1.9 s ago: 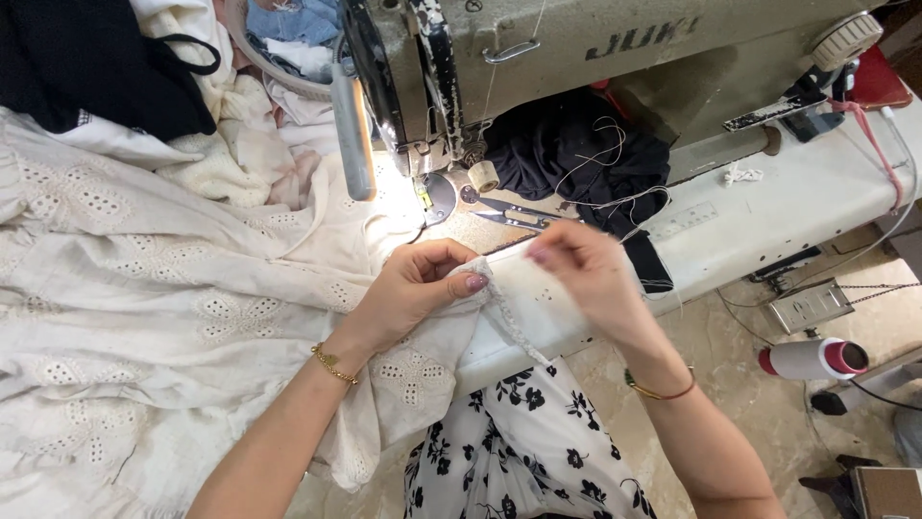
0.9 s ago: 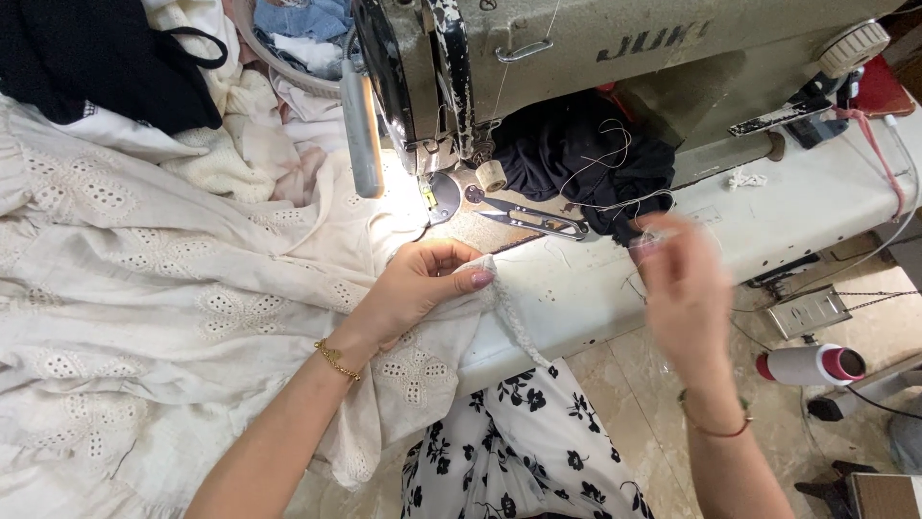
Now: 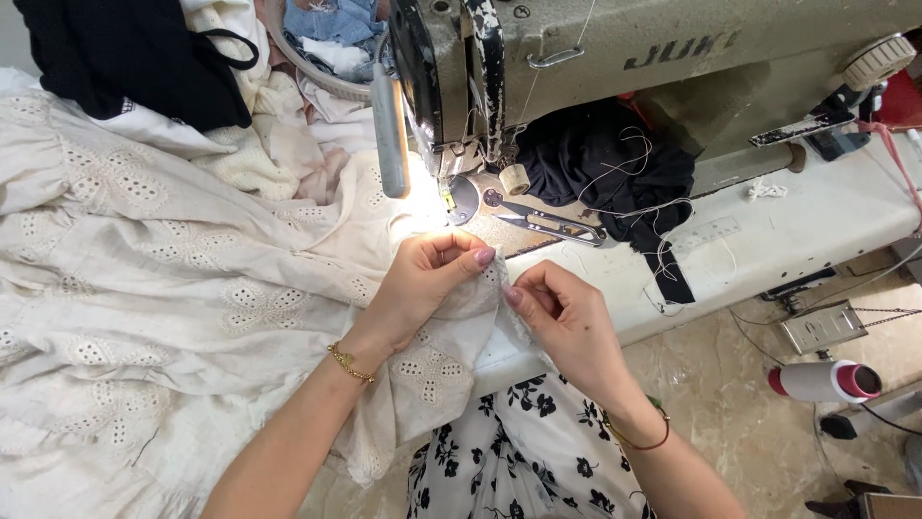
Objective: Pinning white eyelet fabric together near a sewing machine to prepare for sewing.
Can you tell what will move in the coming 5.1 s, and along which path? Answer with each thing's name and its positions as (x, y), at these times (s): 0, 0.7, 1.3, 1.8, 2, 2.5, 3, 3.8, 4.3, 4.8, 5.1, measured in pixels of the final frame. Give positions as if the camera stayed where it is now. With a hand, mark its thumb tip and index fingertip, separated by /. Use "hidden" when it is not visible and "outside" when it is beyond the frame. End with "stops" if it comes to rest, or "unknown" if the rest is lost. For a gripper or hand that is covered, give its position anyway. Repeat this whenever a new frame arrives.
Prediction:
white eyelet dress: (242, 300) (241, 300) (239, 299) (239, 298) (240, 302) (237, 301) (227, 303) stops
thin sewing needle with thread: hidden hidden hidden hidden hidden hidden hidden (500, 294) (477, 290) (459, 284) (459, 284)
left hand: (484, 257)/(493, 262) (499, 286)/(490, 233) (510, 290)/(504, 273) (478, 265)/(476, 274) (465, 273)/(476, 283) (451, 296)/(452, 292) (463, 305)/(468, 301) (468, 303)/(475, 299) (446, 295)/(463, 302) (431, 290)/(445, 302) (434, 291)/(449, 301)
right hand: (509, 292)/(515, 299) (520, 272)/(519, 265) (503, 256)/(507, 259) (514, 315)/(516, 307) (492, 365)/(489, 373) (471, 345)/(469, 354) (485, 289)/(479, 292) (518, 299)/(514, 289) (498, 301)/(488, 287) (482, 298)/(471, 280) (482, 299)/(472, 282)

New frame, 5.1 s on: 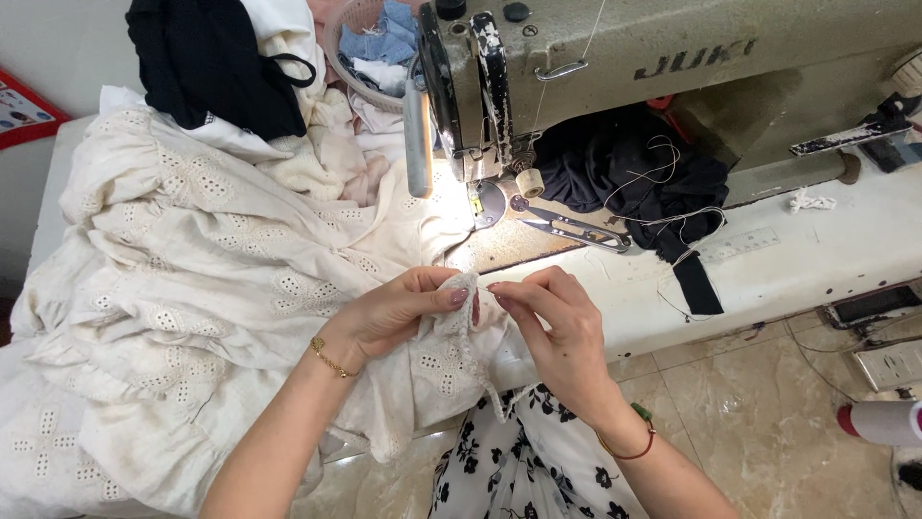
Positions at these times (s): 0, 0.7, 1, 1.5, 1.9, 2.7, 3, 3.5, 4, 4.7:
left hand: (461, 292)/(476, 303) (470, 294)/(487, 301) (474, 294)/(487, 303) (477, 295)/(493, 307) (478, 298)/(489, 309) (487, 288)/(496, 299) (503, 301)/(496, 294) (498, 295)/(489, 288) (470, 278)/(473, 278) (471, 287)/(473, 294)
right hand: (507, 302)/(496, 286) (499, 304)/(491, 292) (500, 302)/(496, 292) (505, 302)/(500, 294) (503, 302)/(500, 294) (511, 284)/(507, 265) (509, 286)/(505, 275) (507, 290)/(510, 288) (813, 294)/(778, 309) (492, 297)/(494, 270)

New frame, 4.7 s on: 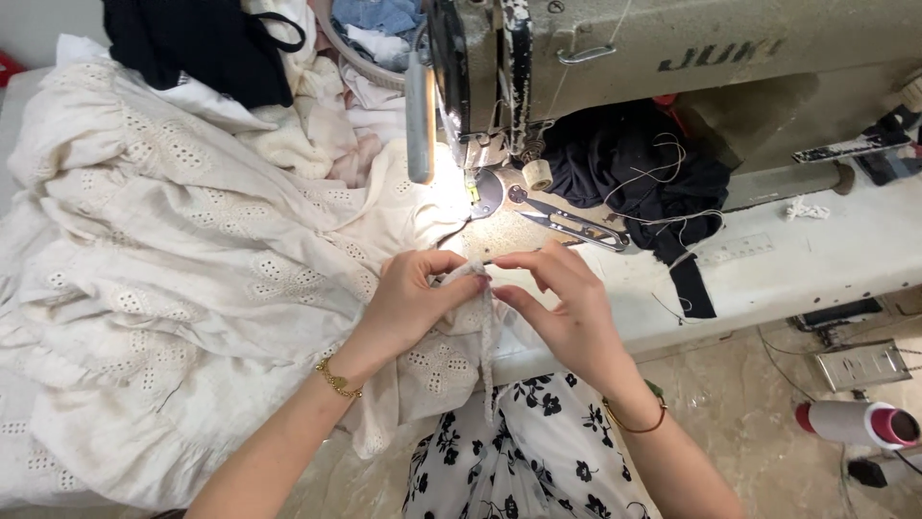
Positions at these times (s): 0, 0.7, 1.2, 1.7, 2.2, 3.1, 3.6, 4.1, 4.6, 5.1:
white eyelet dress: (261, 275) (280, 268) (263, 281) (260, 287) (263, 285) (269, 284) (273, 280) (274, 282) (264, 286) (266, 283)
thin sewing needle with thread: hidden hidden hidden hidden hidden hidden hidden (575, 279) (641, 255) (548, 276)
left hand: (480, 279)/(480, 286) (476, 283)/(483, 288) (494, 300)/(488, 305) (485, 315)/(468, 301) (522, 328)/(489, 293) (522, 310)/(486, 255) (510, 294)/(497, 299) (502, 281)/(493, 295) (494, 274)/(491, 282) (494, 272)/(495, 273)
right hand: (503, 291)/(506, 264) outside/(918, 275) (618, 282)/(608, 254) (521, 279)/(517, 285) (536, 261)/(531, 277) (535, 259)/(526, 275) (556, 250)/(518, 262) (580, 287)/(576, 286) (669, 268)/(666, 250) (570, 288)/(563, 277)

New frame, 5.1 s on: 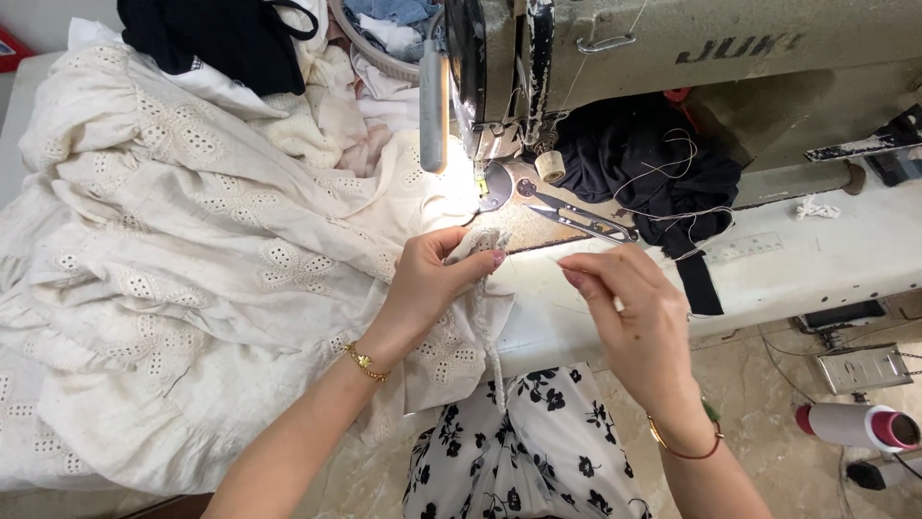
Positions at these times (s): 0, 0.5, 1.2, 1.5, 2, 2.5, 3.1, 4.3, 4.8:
thin sewing needle with thread: (553, 261) (516, 253) (515, 256) (515, 258) (517, 260) (516, 260) (518, 256) (531, 269) (542, 273)
left hand: (498, 257)/(499, 259) (500, 261)/(496, 266) (500, 262)/(495, 268) (499, 263)/(493, 270) (500, 264)/(492, 271) (501, 265)/(490, 272) (511, 271)/(500, 266) (511, 291)/(507, 273) (511, 282)/(512, 286)
right hand: (575, 274)/(568, 262) (541, 268)/(529, 249) (538, 276)/(529, 257) (539, 276)/(530, 259) (541, 279)/(529, 261) (539, 279)/(528, 261) (530, 279)/(524, 262) (533, 277)/(533, 267) (541, 280)/(538, 272)

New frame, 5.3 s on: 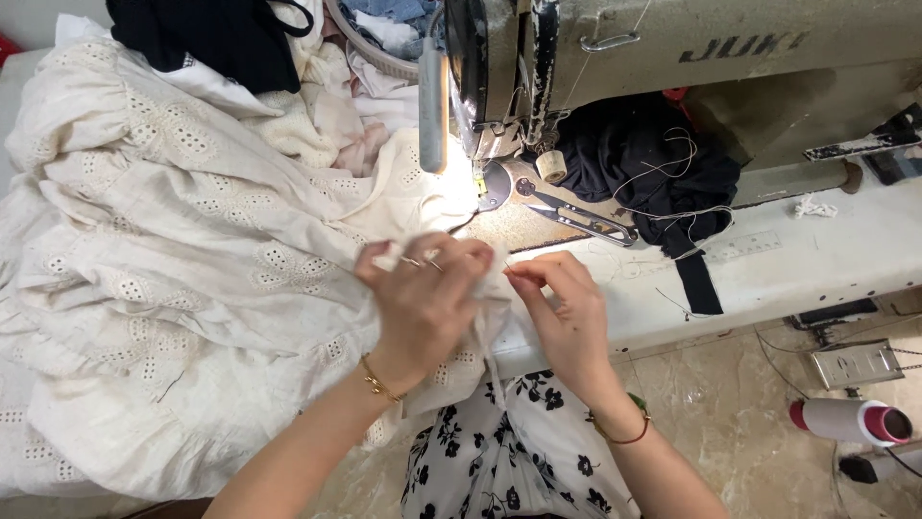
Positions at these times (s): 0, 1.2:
left hand: (491, 270)/(487, 265) (511, 299)/(510, 295)
right hand: (524, 282)/(519, 267) (546, 311)/(542, 280)

